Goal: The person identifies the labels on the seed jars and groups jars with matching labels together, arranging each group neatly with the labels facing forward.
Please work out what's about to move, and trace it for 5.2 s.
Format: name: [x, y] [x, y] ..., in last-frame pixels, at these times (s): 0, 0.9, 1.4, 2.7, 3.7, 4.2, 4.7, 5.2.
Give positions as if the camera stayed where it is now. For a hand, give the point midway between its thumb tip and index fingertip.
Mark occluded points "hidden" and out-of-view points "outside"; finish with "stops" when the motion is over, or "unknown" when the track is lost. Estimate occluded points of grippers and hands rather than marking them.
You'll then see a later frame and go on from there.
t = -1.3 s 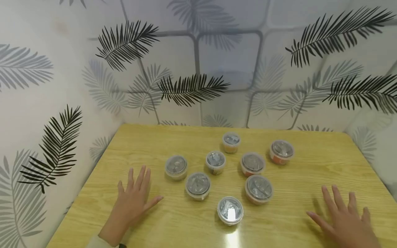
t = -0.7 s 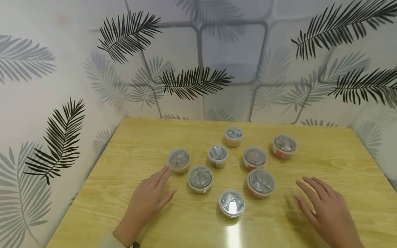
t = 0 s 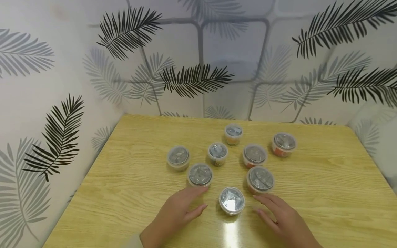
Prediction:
small seed jar with yellow label: [231, 202] [232, 202] [232, 199] [232, 179] [231, 179] [231, 180] [230, 178] [229, 181]
left hand: [207, 191] [223, 193] [224, 189] [225, 170] [223, 168] [226, 170] [222, 167] [224, 170]
right hand: [251, 198] [237, 197] [235, 192] [236, 171] [239, 171] [235, 172] stops

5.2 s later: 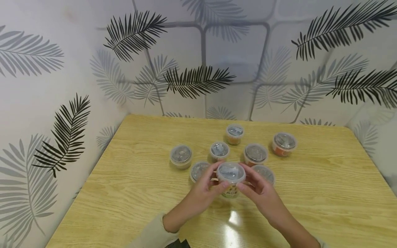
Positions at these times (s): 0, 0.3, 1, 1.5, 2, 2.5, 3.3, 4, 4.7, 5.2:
small seed jar with yellow label: [231, 178] [231, 179] [232, 178] [231, 179] [229, 180] [212, 172] [153, 151] [137, 154] stops
left hand: [226, 168] [226, 169] [226, 168] [226, 171] [226, 171] [208, 165] [154, 146] [139, 148] [136, 149] [135, 149]
right hand: [237, 170] [236, 171] [238, 171] [237, 172] [236, 172] [251, 165] [256, 169] stops

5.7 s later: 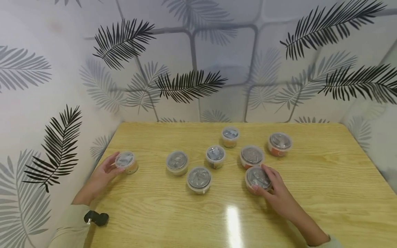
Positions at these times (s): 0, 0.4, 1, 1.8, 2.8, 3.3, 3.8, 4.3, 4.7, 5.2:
large seed jar with orange label: [258, 180] [258, 181] [251, 184] [233, 200] [230, 192] [231, 193] [231, 191] [230, 189] [231, 190] [250, 182]
left hand: [128, 157] [124, 154] [159, 158] [223, 188] [219, 180] [222, 183] [222, 183] [221, 181] [223, 183] [205, 170]
right hand: [254, 171] [254, 173] [250, 175] [235, 189] [237, 182] [234, 184] [234, 183] [233, 183] [234, 182] [252, 174]

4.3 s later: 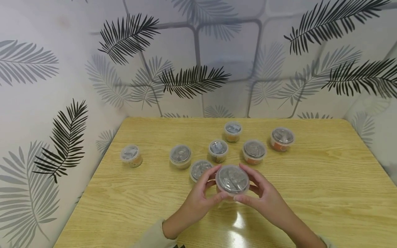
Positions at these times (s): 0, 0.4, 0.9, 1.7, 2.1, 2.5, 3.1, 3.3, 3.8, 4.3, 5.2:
large seed jar with orange label: [233, 182] [234, 183] [252, 175] [319, 160] [335, 159] [338, 157] [341, 155] [345, 155] [349, 155] stops
medium seed jar with pale label: [200, 171] [200, 171] [200, 171] [204, 173] [208, 174] stops
left hand: [224, 175] [225, 177] [208, 164] [207, 164] [211, 164] [212, 166] [213, 166] [213, 166] [213, 166] [213, 168] [209, 169]
right hand: [236, 176] [236, 176] [254, 168] [317, 152] [332, 150] [335, 150] [337, 148] [340, 148] [346, 148] [359, 141] [283, 162]

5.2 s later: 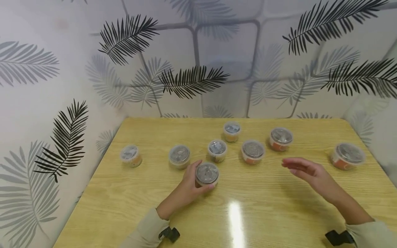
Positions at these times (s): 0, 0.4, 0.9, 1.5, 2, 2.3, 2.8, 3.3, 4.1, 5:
medium seed jar with pale label: [207, 175] [207, 175] [207, 175] [211, 177] [216, 178] [219, 176] stops
right hand: [282, 162] [247, 167] [223, 166] [218, 168] [222, 167] [225, 165] [229, 165] [230, 164] [227, 169] [230, 167]

